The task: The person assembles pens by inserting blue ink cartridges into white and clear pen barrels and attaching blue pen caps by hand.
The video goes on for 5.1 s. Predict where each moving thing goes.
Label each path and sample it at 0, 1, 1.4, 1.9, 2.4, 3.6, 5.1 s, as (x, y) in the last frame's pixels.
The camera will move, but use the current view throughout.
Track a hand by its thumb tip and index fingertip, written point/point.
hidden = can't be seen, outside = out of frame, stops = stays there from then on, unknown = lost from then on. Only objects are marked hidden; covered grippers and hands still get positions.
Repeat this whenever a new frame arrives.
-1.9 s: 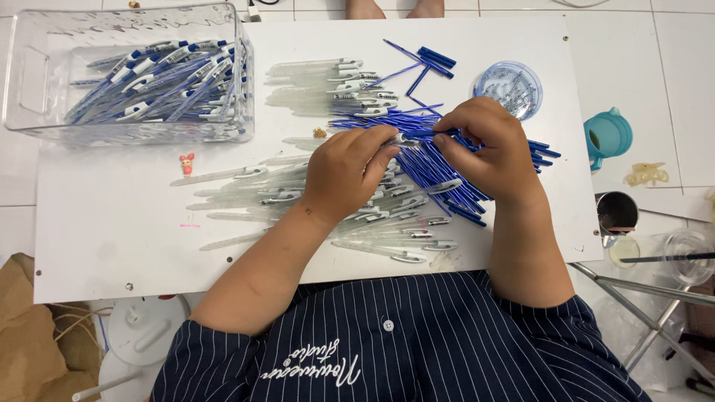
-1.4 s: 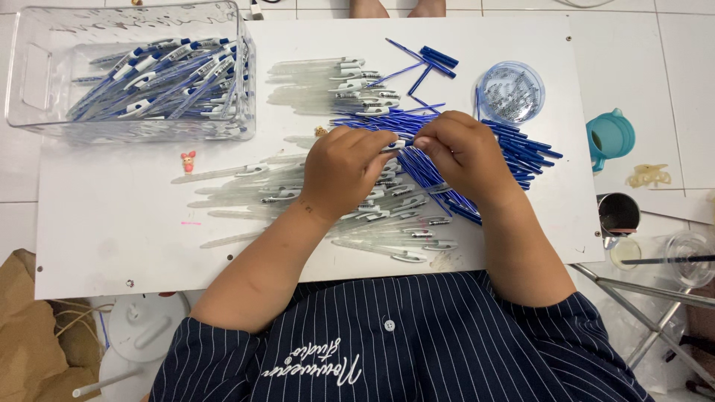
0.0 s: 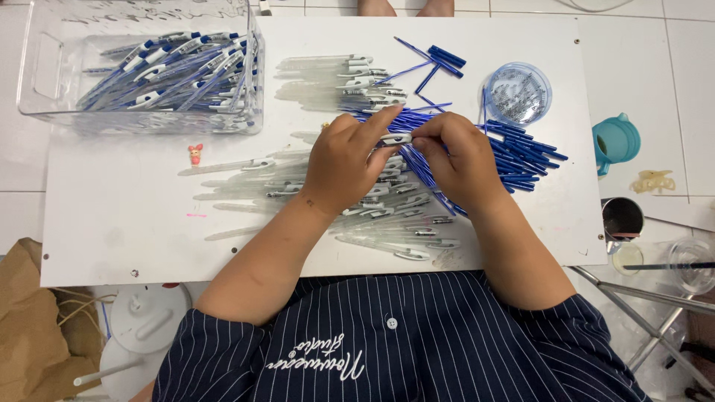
clear pen barrel with white clip: hidden hidden (335, 140) (357, 119) (358, 113) (382, 135) (363, 121)
left hand: (388, 147)/(398, 110) (227, 73)/(213, 43) (340, 146)/(343, 137) (363, 125)/(361, 119) (354, 118)/(357, 115) (389, 138)/(396, 129) (371, 123)/(377, 117)
right hand: (419, 135)/(414, 132) (521, 80)/(517, 79) (547, 85)/(543, 91) (507, 89)/(504, 90) (498, 91)/(499, 88) (420, 137)/(412, 125) (437, 124)/(433, 122)

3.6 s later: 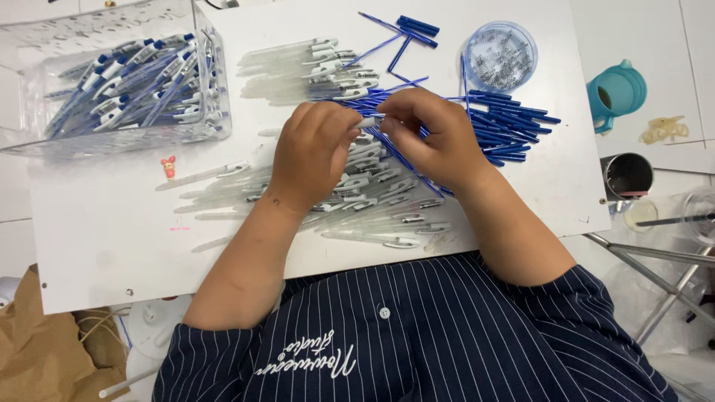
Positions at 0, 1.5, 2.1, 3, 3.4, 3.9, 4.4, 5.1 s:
clear pen barrel with white clip: (349, 125) (328, 112) (327, 107) (330, 110) (337, 118) (349, 127) (346, 128) (358, 129)
blue pen cap: hidden hidden hidden (444, 110) (410, 86) (388, 119) (391, 116) (393, 114)
left hand: (357, 127)/(361, 117) (337, 112)/(341, 106) (332, 107)/(338, 101) (339, 110)/(338, 105) (349, 120)/(354, 110) (357, 128)/(362, 119) (353, 132)/(357, 98) (357, 135)/(361, 115)
right hand: (389, 122)/(378, 110) (411, 102)/(407, 102) (454, 64)/(442, 65) (437, 113)/(437, 112) (419, 98)/(414, 90) (396, 116)/(389, 114) (392, 114)/(381, 97) (394, 99)/(395, 112)

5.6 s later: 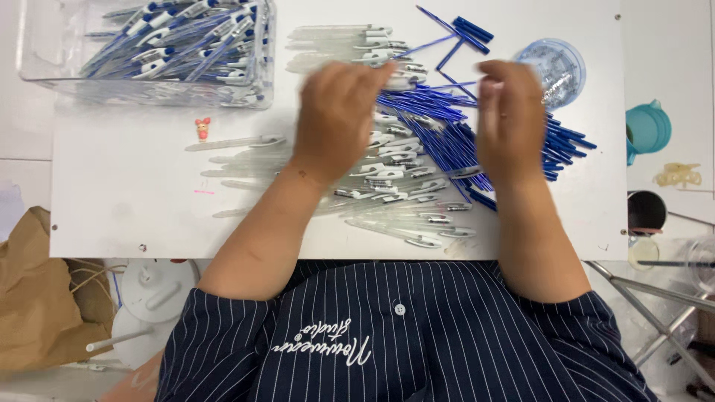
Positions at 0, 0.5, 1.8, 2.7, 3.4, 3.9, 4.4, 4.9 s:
clear pen barrel with white clip: hidden hidden (387, 112) (388, 110) (392, 115) (383, 96) (382, 101) (388, 108)
blue ink cartridge: hidden hidden hidden hidden hidden (440, 88) (464, 86) (479, 84)
left hand: (356, 94)/(389, 68) (337, 65)/(352, 57) (392, 111)/(393, 107) (392, 113)/(392, 109) (393, 117)/(396, 114) (382, 100)/(380, 102) (381, 101)/(380, 106) (388, 109)/(390, 109)
right hand: (488, 80)/(478, 71) (547, 66)/(544, 61) (446, 105)/(441, 103) (456, 93)/(444, 102) (449, 102)/(445, 107) (449, 100)/(448, 85) (513, 68)/(500, 75) (539, 66)/(521, 70)

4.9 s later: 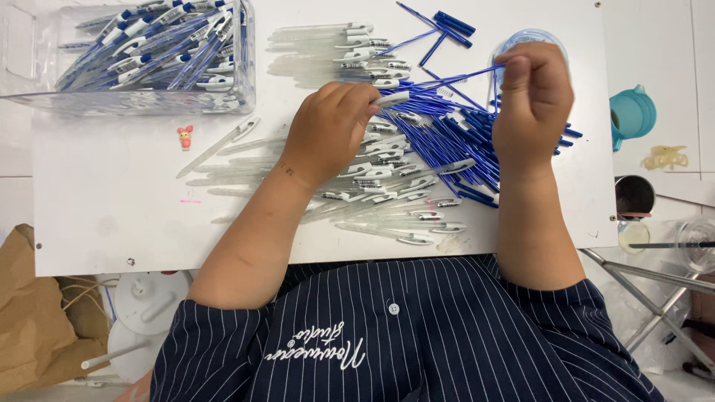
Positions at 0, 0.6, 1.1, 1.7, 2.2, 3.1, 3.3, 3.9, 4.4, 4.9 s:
clear pen barrel with white clip: (371, 105) (369, 102) (373, 105) (378, 113) (383, 112) (388, 120) (345, 78) hidden hidden hidden
blue pen cap: hidden (454, 123) (453, 98) (428, 110) (431, 109) hidden hidden hidden hidden hidden
left hand: (371, 107)/(373, 106) (370, 102)/(367, 102) (371, 107)/(372, 109) (378, 111)/(383, 106) (382, 115)/(391, 105) (385, 124)/(396, 114) (333, 82)/(363, 69) (314, 98)/(329, 45) (311, 88)/(319, 64) (314, 90)/(318, 73)
right hand: (519, 57)/(502, 61) (467, 130)/(459, 120) (451, 103)/(446, 93) (433, 106)/(426, 102) (417, 113)/(415, 91) (432, 87)/(428, 142) (461, 79)/(439, 76) (551, 58)/(547, 53) (532, 64)/(531, 44) (542, 55)/(530, 51)

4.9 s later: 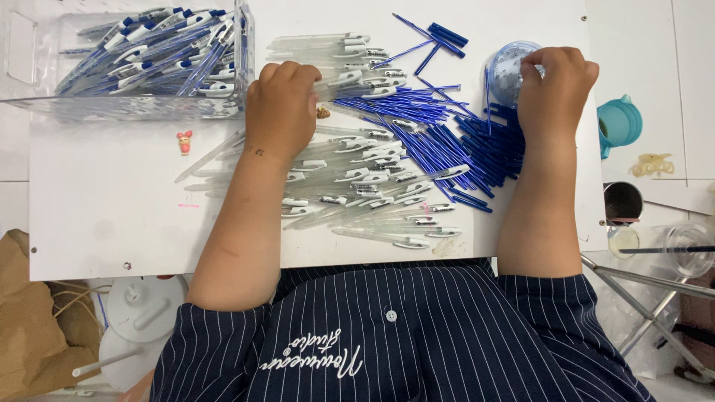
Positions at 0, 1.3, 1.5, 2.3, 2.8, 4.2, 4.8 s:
clear pen barrel with white clip: hidden (349, 78) (354, 81) (358, 84) (365, 90) (369, 90) (380, 104)
blue pen cap: hidden hidden hidden hidden hidden (472, 114) (438, 101)
left hand: (313, 98)/(317, 81) (345, 90)/(345, 86) (344, 96)/(348, 89) (348, 98)/(354, 90) (348, 102)/(358, 96) (355, 105)/(361, 100) (364, 115)/(376, 104)
right hand: (533, 66)/(522, 62) (419, 116)/(422, 113) (423, 120)/(418, 121) (492, 79)/(481, 79) (493, 79)/(484, 77) (463, 109)/(460, 112) (440, 110)/(437, 95)

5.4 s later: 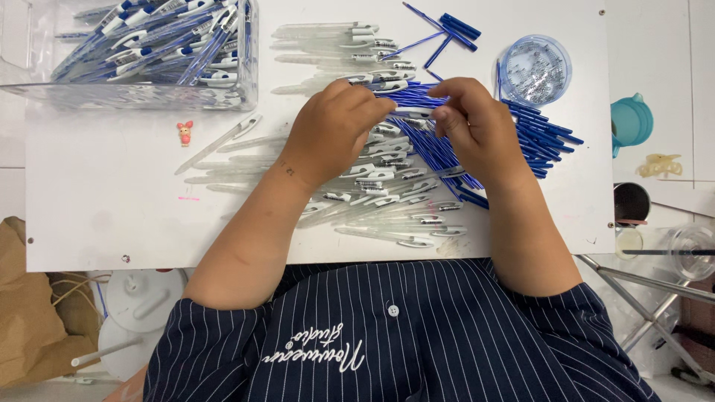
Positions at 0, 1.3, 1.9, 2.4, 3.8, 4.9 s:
blue pen cap: (440, 112) (445, 98) (445, 99) (443, 95) (444, 102) (441, 101)
left hand: (375, 113)/(387, 111) (375, 108)/(382, 103) (378, 108)/(381, 102) (377, 107)/(379, 98) (372, 123)/(385, 115) (371, 118)/(382, 110)
right hand: (437, 104)/(431, 93) (462, 92)/(454, 92) (464, 91)/(455, 97) (460, 90)/(452, 91) (459, 85)/(444, 134) (455, 85)/(438, 130)

